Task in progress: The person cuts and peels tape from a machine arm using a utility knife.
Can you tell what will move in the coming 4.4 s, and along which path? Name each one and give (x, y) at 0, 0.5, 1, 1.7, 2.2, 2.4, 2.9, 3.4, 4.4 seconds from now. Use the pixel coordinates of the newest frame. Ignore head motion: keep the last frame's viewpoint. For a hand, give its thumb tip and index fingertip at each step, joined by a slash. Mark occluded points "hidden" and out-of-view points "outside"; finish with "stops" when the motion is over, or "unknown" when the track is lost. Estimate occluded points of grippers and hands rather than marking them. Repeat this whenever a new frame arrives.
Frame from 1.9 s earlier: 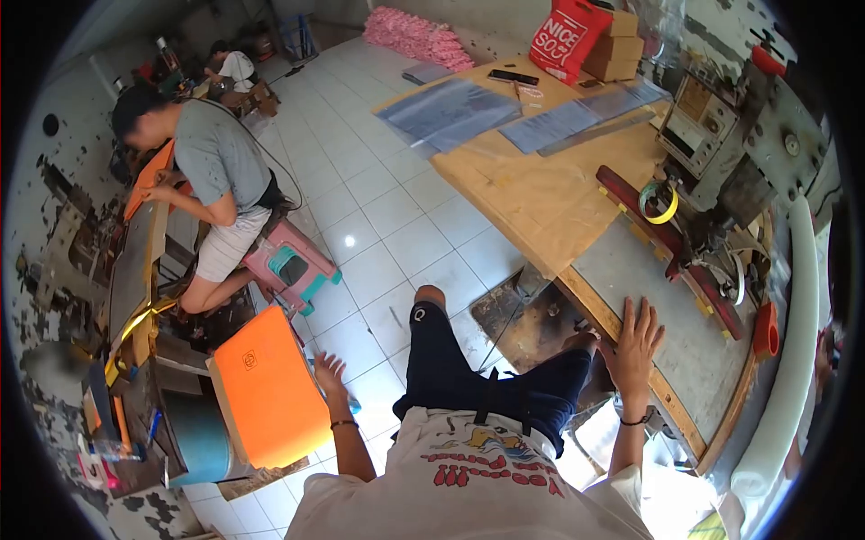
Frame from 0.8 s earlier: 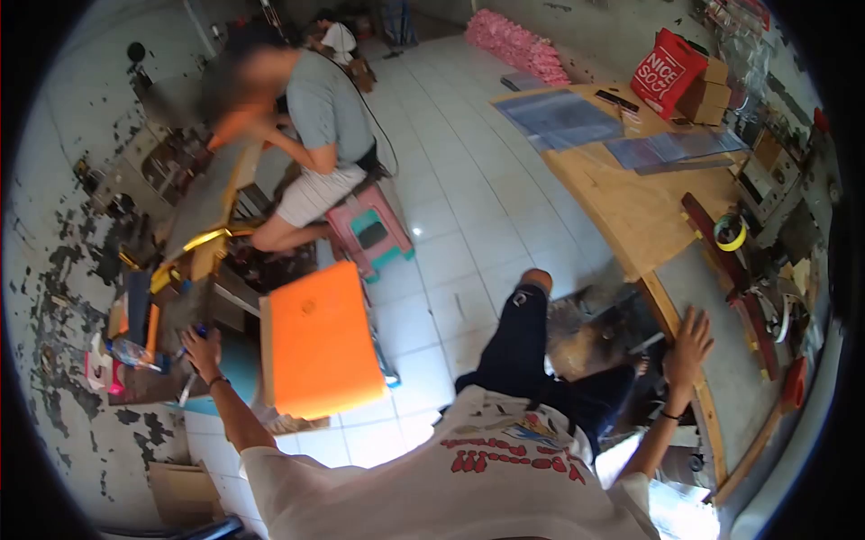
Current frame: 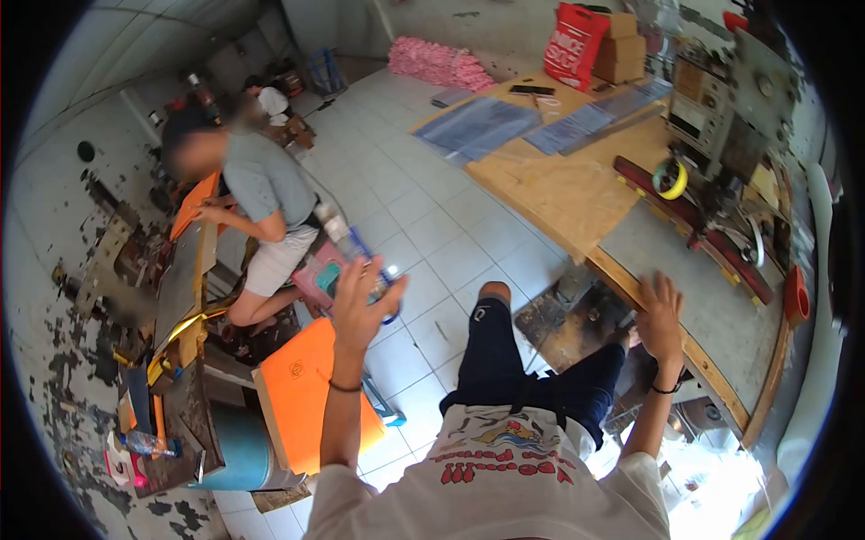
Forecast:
blue utility knife: (358, 256) (688, 253) (737, 282) (635, 185) (665, 185) (664, 192) (679, 196) (636, 175) (630, 182)
left hand: (389, 290)/(395, 278) (655, 301)/(672, 310) (634, 219)/(646, 207) (621, 150)/(620, 164) (624, 156)/(620, 165) (624, 155)/(621, 165) (624, 155)/(617, 164) (627, 160)/(620, 168) (622, 174)/(620, 169)
right hand: (647, 316)/(647, 276) (699, 259)/(682, 233) (741, 268)/(729, 263) (635, 199)/(641, 186) (624, 174)/(623, 168) (630, 180)/(631, 179) (641, 189)/(641, 185) (635, 182)/(633, 166) (630, 186)/(624, 173)

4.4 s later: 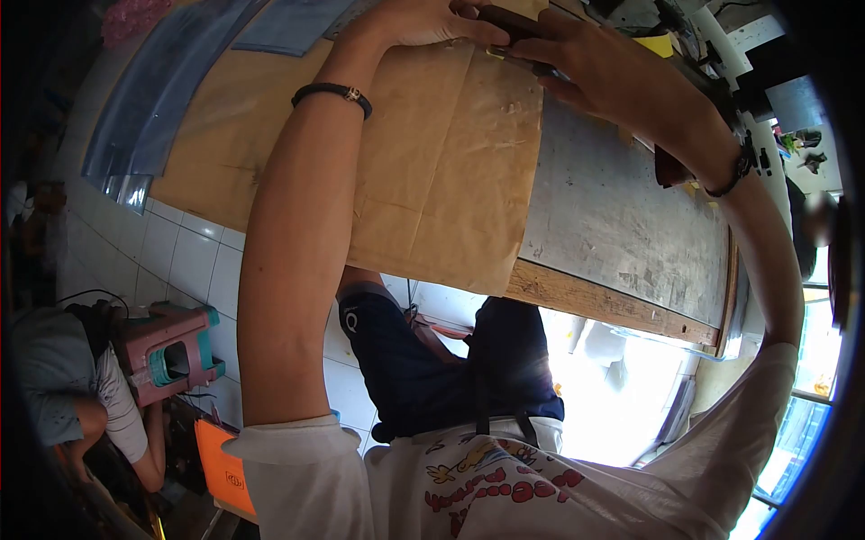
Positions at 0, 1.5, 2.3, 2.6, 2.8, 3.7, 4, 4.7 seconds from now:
blue utility knife: (543, 69) (544, 66) (646, 293) (625, 263) (612, 235) (560, 79) (548, 73) (539, 72)
left hand: (507, 45)/(481, 28) (517, 25)/(487, 34) (510, 52)/(484, 35) (482, 75)/(463, 35) (482, 79)/(463, 28) (514, 32)/(489, 31) (511, 38)/(490, 32) (497, 54)/(480, 41)
right hand: (547, 80)/(522, 48) (550, 79)/(531, 50) (652, 308)/(634, 276) (633, 287)/(611, 249) (613, 255)/(594, 217) (573, 94)/(553, 61) (562, 85)/(543, 58) (554, 82)/(534, 58)

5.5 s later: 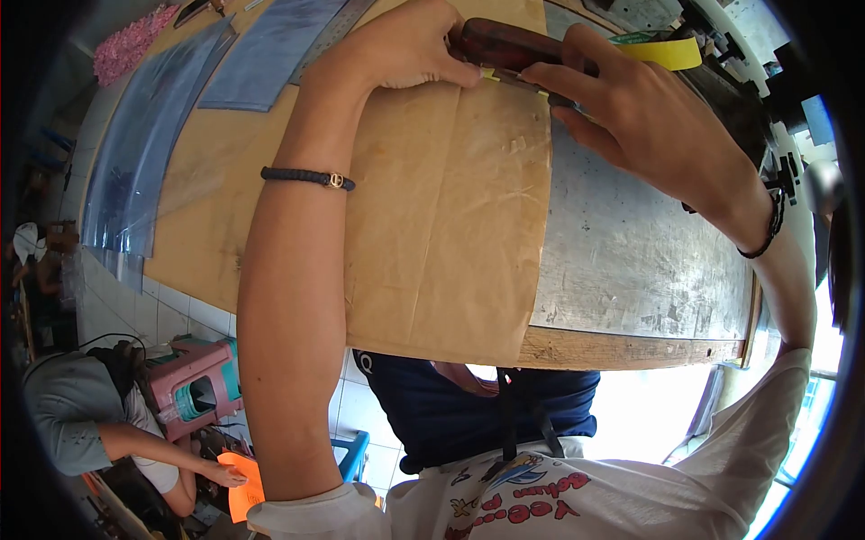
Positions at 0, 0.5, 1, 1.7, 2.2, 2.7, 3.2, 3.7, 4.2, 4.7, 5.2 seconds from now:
blue utility knife: (560, 100) (550, 99) (548, 99) (553, 96) (574, 107) (581, 113) (596, 121) (631, 132) (630, 141) (666, 216) (650, 342)
left hand: (475, 82)/(461, 58) (461, 78)/(449, 61) (466, 82)/(444, 58) (468, 83)/(446, 62) (465, 83)/(449, 63) (460, 81)/(445, 64) (465, 80)/(447, 59) (467, 79)/(443, 59) (489, 77)/(453, 57) (483, 70)/(459, 57) (574, 176)/(563, 107)
right hand: (569, 110)/(543, 76) (563, 118)/(542, 73) (566, 124)/(541, 74) (569, 121)/(559, 86) (582, 127)/(565, 85) (605, 128)/(577, 90) (619, 131)/(584, 97) (638, 144)/(613, 106) (639, 147)/(606, 108) (671, 222)/(650, 186) (647, 349)/(617, 328)

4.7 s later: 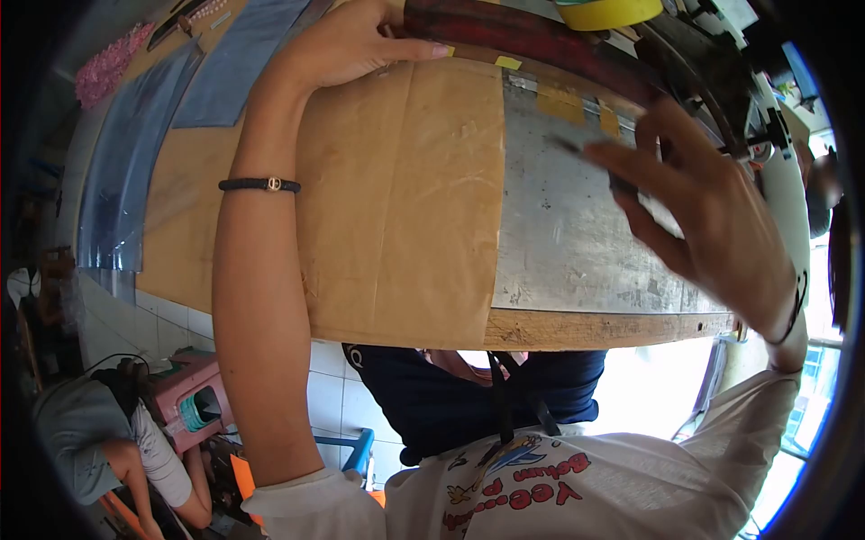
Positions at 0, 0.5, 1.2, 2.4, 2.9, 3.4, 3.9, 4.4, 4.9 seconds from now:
blue utility knife: (627, 186) (623, 317) stops
left hand: (433, 62)/(412, 53) (530, 156)/(517, 89) (546, 156)/(503, 84) (499, 115)/(460, 120) (481, 120)/(467, 65) (512, 139)/(487, 89) (502, 134)/(480, 118) (485, 110)/(451, 135) (524, 135)/(468, 94)
right hand: (634, 192)/(606, 156) (621, 326)/(585, 305) (634, 329)/(604, 308) (636, 335)/(603, 312) (636, 330)/(608, 312) stops

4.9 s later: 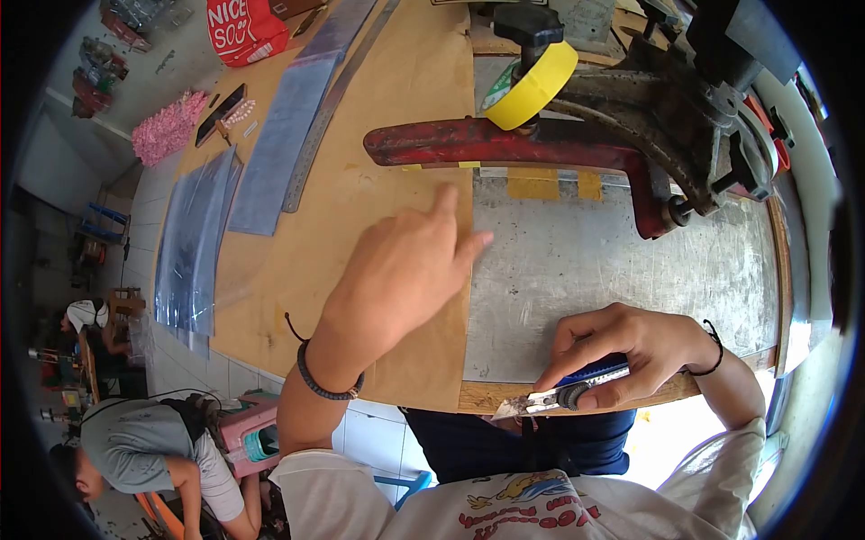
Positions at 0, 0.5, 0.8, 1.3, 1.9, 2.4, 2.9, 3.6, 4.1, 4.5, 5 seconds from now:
blue utility knife: (572, 393) (560, 392) (592, 240) (456, 173) (452, 171) (458, 169) (492, 170) (505, 169) (457, 172) (453, 172) (500, 167)
left hand: (479, 234)/(434, 200) (480, 256)/(447, 197) (471, 251)/(452, 194) (458, 241)/(448, 202) (455, 243)/(443, 223) (453, 242)/(446, 212) (452, 240)/(444, 197) (454, 240)/(449, 198) (454, 243)/(438, 234) (454, 243)/(436, 240) (451, 243)/(450, 197)
right hand: (583, 405)/(539, 389) (577, 407)/(536, 385) (599, 265)/(562, 228) (492, 193)/(442, 173) (480, 188)/(434, 175) (492, 187)/(446, 171) (525, 185)/(479, 168) (529, 191)/(483, 172) (486, 188)/(444, 175) (478, 190)/(444, 174) (532, 186)/(484, 167)

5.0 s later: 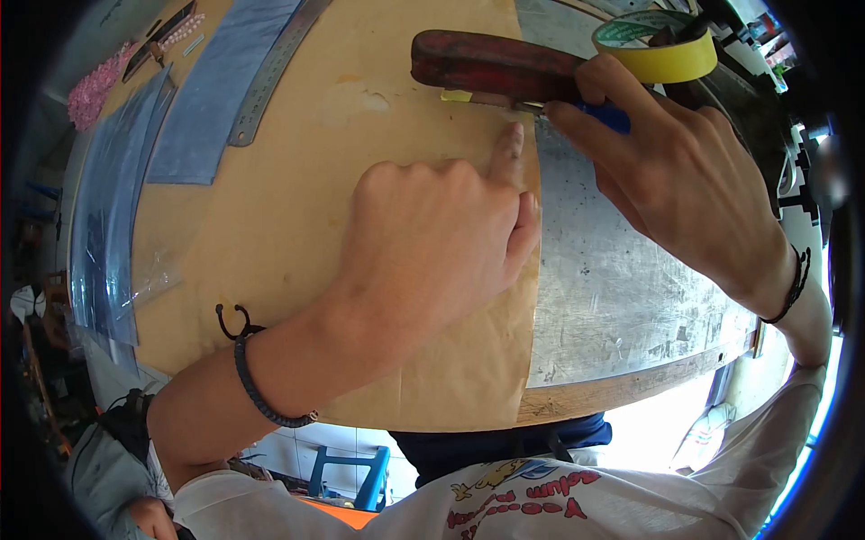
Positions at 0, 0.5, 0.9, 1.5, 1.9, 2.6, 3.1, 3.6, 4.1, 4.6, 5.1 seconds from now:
blue utility knife: (593, 113) (607, 126) (546, 101) (536, 100) (588, 111) (596, 116) (612, 118) (606, 115) (603, 115) (611, 114) (593, 110)
left hand: (512, 202)/(509, 138) (511, 202)/(508, 139) (511, 201)/(496, 164) (510, 204)/(493, 173) (508, 203)/(516, 136) (509, 200)/(518, 134) (515, 196)/(524, 128) stops
right hand: (624, 146)/(579, 107) (629, 161)/(594, 122) (581, 138)/(538, 104) (579, 132)/(535, 102) (626, 144)/(582, 107) (627, 150)/(588, 114) (634, 152)/(600, 116) (628, 153)/(599, 121) (628, 147)/(594, 115) (629, 147)/(600, 114) (619, 139)/(595, 112)

